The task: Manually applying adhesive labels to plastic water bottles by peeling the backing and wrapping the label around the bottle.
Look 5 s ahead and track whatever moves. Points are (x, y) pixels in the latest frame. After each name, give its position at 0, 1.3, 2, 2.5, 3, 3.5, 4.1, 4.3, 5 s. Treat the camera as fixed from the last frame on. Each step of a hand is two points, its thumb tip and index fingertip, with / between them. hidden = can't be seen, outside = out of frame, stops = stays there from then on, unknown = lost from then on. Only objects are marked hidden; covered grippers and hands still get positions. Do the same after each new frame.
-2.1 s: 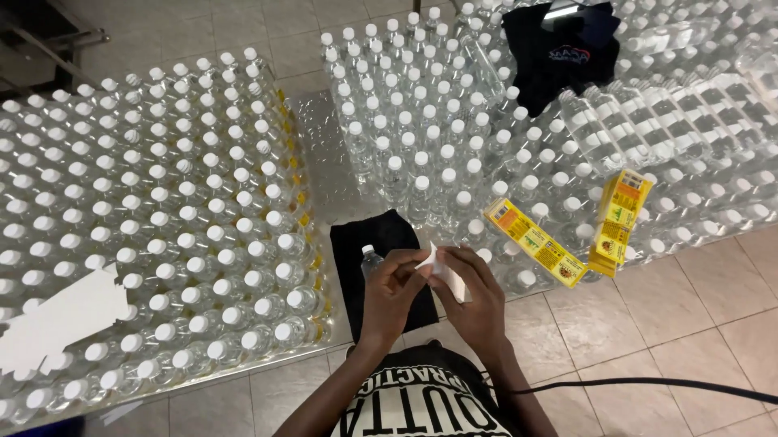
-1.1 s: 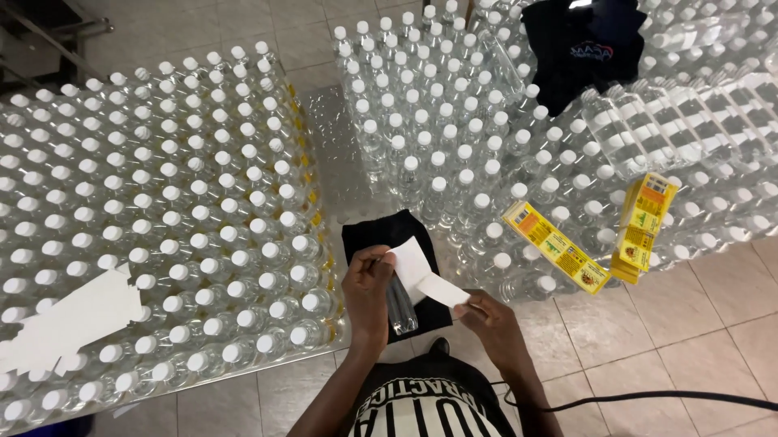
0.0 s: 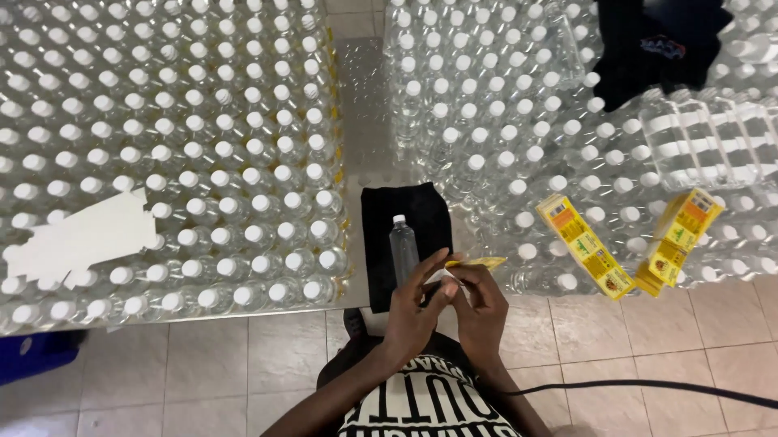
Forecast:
clear water bottle with white cap: (405, 255) (405, 255) (405, 255) (405, 255) (405, 255) (405, 255) (405, 255) (405, 255) (425, 240)
yellow adhesive label: (474, 263) (412, 231) (425, 266) (414, 278) (417, 276) (415, 275) (411, 279) (409, 277) (461, 265)
white label backing strip: (447, 276) (75, 236) hidden hidden hidden hidden hidden hidden hidden
left hand: (452, 286)/(447, 249) (75, 256)/(76, 250) (401, 261)/(402, 262) (399, 275)/(392, 275) (403, 273)/(396, 279) (403, 275)/(395, 279) (404, 277)/(396, 280) (403, 275)/(396, 281) (441, 216)/(409, 199)
right hand: (447, 281)/(447, 272) (435, 277)/(432, 271) (468, 287)/(480, 255) (433, 276)/(437, 274) (431, 272)/(436, 270) (431, 272)/(435, 270) (425, 275)/(431, 275) (418, 278)/(430, 269) (449, 283)/(467, 231)

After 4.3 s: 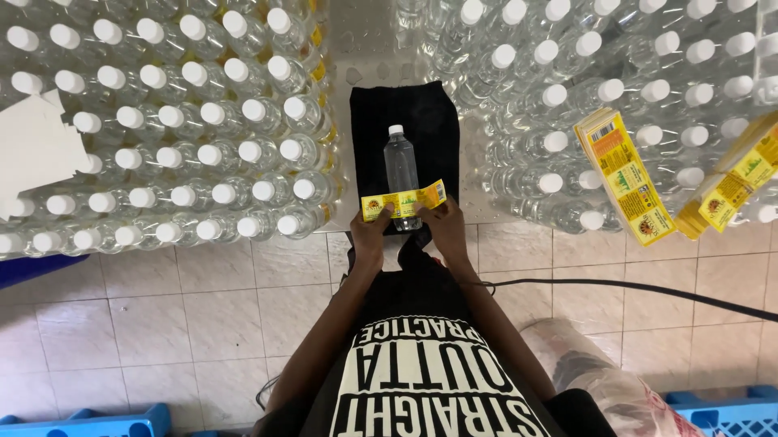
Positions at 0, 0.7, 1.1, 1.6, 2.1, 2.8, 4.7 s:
clear water bottle with white cap: (401, 177) (416, 178) (446, 185) (483, 210) (579, 234) (548, 291) outside
yellow adhesive label: (404, 203) (457, 207) (486, 202) (508, 244) (512, 228) (500, 218) outside
left hand: (397, 202)/(389, 206) (439, 158)/(400, 124) (483, 167)/(437, 141) (528, 210)/(488, 168) (634, 298)/(623, 214) (519, 256)/(508, 242) unknown
right hand: (413, 206)/(428, 193) (445, 233)/(475, 165) (466, 236)/(500, 189) (514, 257)/(524, 186) (525, 240)/(580, 195) (574, 290)/(549, 258) outside

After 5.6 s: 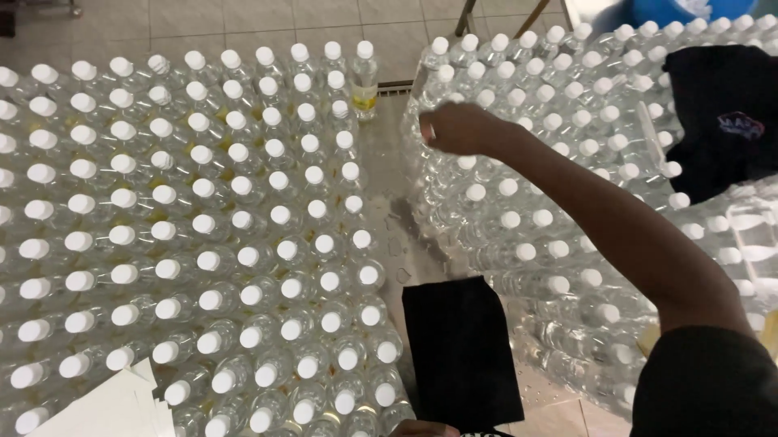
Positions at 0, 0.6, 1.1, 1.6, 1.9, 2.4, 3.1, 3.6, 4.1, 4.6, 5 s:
clear water bottle with white cap: hidden (440, 251) (508, 384) (462, 374) (480, 386) (498, 394) (487, 399) stops
yellow adhesive label: hidden hidden hidden hidden hidden (719, 405) outside outside outside outside outside
right hand: (430, 139)/(428, 132) (451, 258)/(442, 230) (512, 385)/(525, 353) (445, 362)/(467, 343) (496, 380)/(513, 355) (706, 421)/(714, 414) outside outside outside outside outside

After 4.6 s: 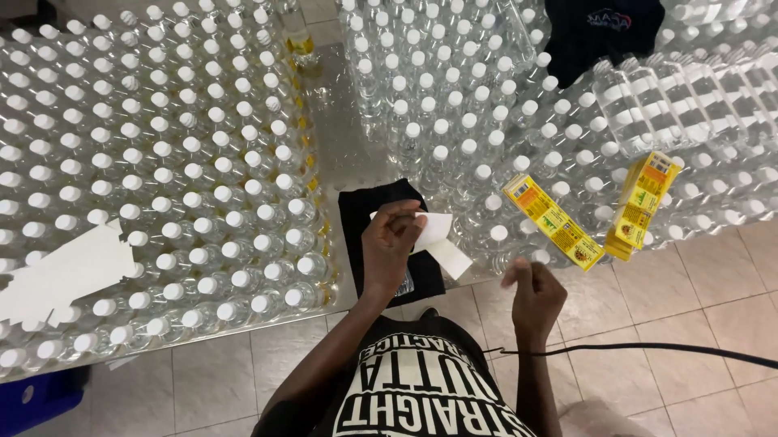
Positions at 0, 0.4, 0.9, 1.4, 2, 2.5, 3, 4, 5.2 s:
yellow adhesive label: (440, 246) (446, 267) (455, 241) (392, 244) (410, 224) (358, 252) (396, 253) (399, 271) (400, 273)
white label backing strip: (430, 229) (449, 260) (441, 258) (295, 251) (64, 271) hidden hidden hidden hidden
left hand: (421, 218)/(416, 204) (451, 244)/(449, 222) (452, 283)/(439, 239) (247, 249)/(272, 241) outside (331, 256)/(353, 242) (377, 248)/(378, 245) (389, 269)/(383, 275) (390, 274)/(384, 279)
right hand: (508, 257)/(510, 263) (464, 249)/(467, 243) (442, 259)/(441, 253) (424, 249)/(425, 243) (419, 239)/(421, 228) (389, 299)/(374, 304) (455, 276)/(456, 268) (416, 262)/(418, 261) (414, 261)/(418, 260)

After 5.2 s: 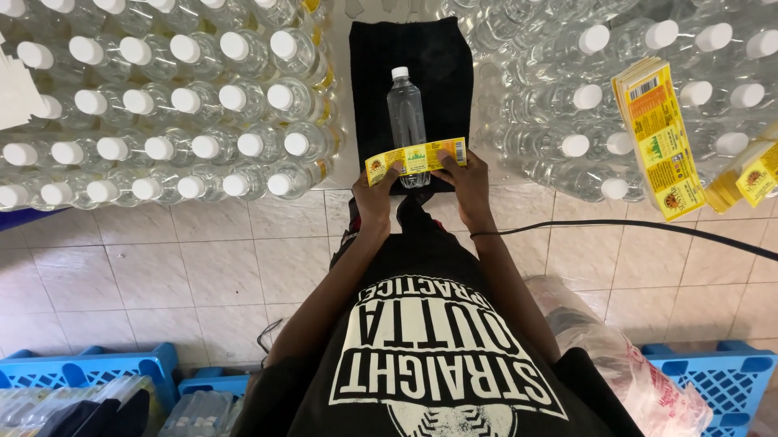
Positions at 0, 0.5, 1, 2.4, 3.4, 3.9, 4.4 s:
clear water bottle with white cap: (407, 127) (407, 127) (407, 127) (494, 189) (651, 170) (549, 200) (507, 159)
yellow adhesive label: (416, 159) (412, 161) (408, 157) (499, 196) (525, 133) (498, 164) (451, 141)
left hand: (404, 162)/(395, 165) (404, 161)/(393, 165) (405, 158)/(393, 161) (564, 213)/(531, 162) (557, 233)/(585, 216) (503, 168)/(515, 136) (467, 148)/(451, 101)
right hand: (438, 150)/(442, 145) (431, 153)/(438, 148) (422, 150)/(431, 154) (544, 248)/(554, 178) (598, 208)/(675, 159) (481, 213)/(523, 183) (471, 185)/(508, 104)

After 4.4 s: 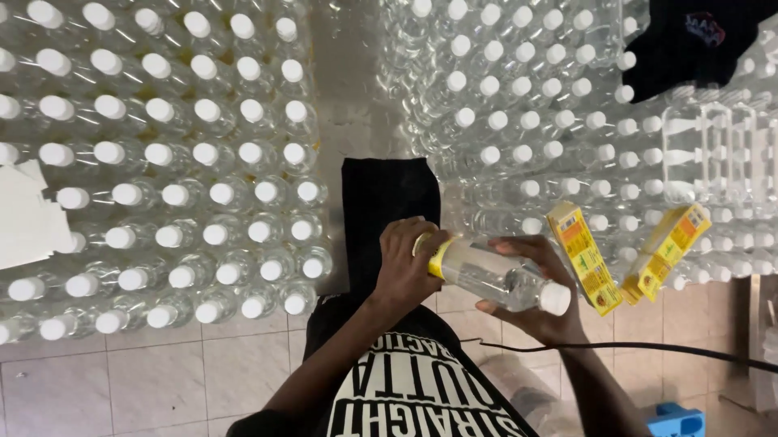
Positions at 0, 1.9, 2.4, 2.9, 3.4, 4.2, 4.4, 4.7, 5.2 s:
clear water bottle with white cap: (489, 274) outside stops
clear water bottle with white cap: hidden hidden hidden (466, 189) (451, 243) (400, 250) stops
yellow adhesive label: (438, 256) outside stops
left hand: (455, 264)/(445, 233) (332, 255)/(343, 250) (356, 361)/(415, 352) (467, 394)/(478, 377) (478, 426)/(483, 399) (420, 418)/(427, 388) (419, 416)/(428, 388) (413, 324)/(418, 306) (448, 313)/(457, 297)

